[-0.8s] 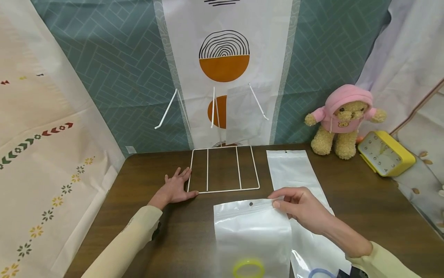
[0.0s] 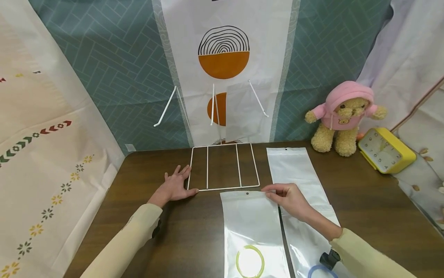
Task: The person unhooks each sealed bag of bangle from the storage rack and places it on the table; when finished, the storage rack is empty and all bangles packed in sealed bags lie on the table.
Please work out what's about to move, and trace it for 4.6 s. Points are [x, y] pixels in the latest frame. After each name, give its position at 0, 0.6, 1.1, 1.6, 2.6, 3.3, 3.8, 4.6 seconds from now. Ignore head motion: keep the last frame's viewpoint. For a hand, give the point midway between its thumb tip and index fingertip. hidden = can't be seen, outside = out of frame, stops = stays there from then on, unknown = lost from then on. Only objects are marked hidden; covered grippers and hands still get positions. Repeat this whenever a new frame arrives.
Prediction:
right hand: [262, 194] [261, 200] [260, 195] [263, 191] [287, 129] [281, 98] [277, 85] [270, 82]

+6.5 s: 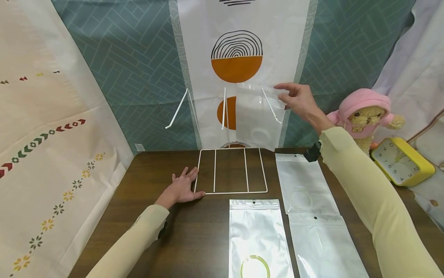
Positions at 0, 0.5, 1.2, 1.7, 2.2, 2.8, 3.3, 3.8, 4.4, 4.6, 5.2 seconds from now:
sealed bag with pale gray bangle: [260, 117] [262, 119] [265, 126] [267, 132] [271, 138] [276, 147] [279, 153] [280, 158] [231, 204] [210, 213] [206, 232]
right hand: [275, 91] [277, 92] [282, 97] [285, 101] [288, 106] [293, 113] [297, 118] [301, 124] [253, 175] [235, 190] [229, 196]

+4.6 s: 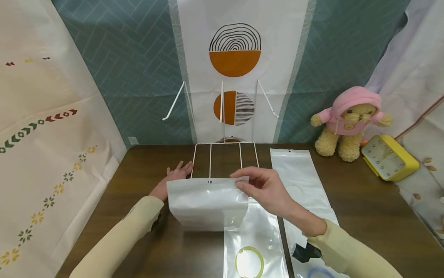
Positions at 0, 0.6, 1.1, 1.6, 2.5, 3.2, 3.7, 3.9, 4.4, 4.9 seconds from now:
sealed bag with pale gray bangle: [208, 205] [203, 225] [198, 244] [195, 251] [191, 247] [192, 245] stops
right hand: [233, 183] [226, 190] [217, 204] [210, 211] [208, 204] [208, 201] [208, 200] [209, 200] [229, 188] [267, 187]

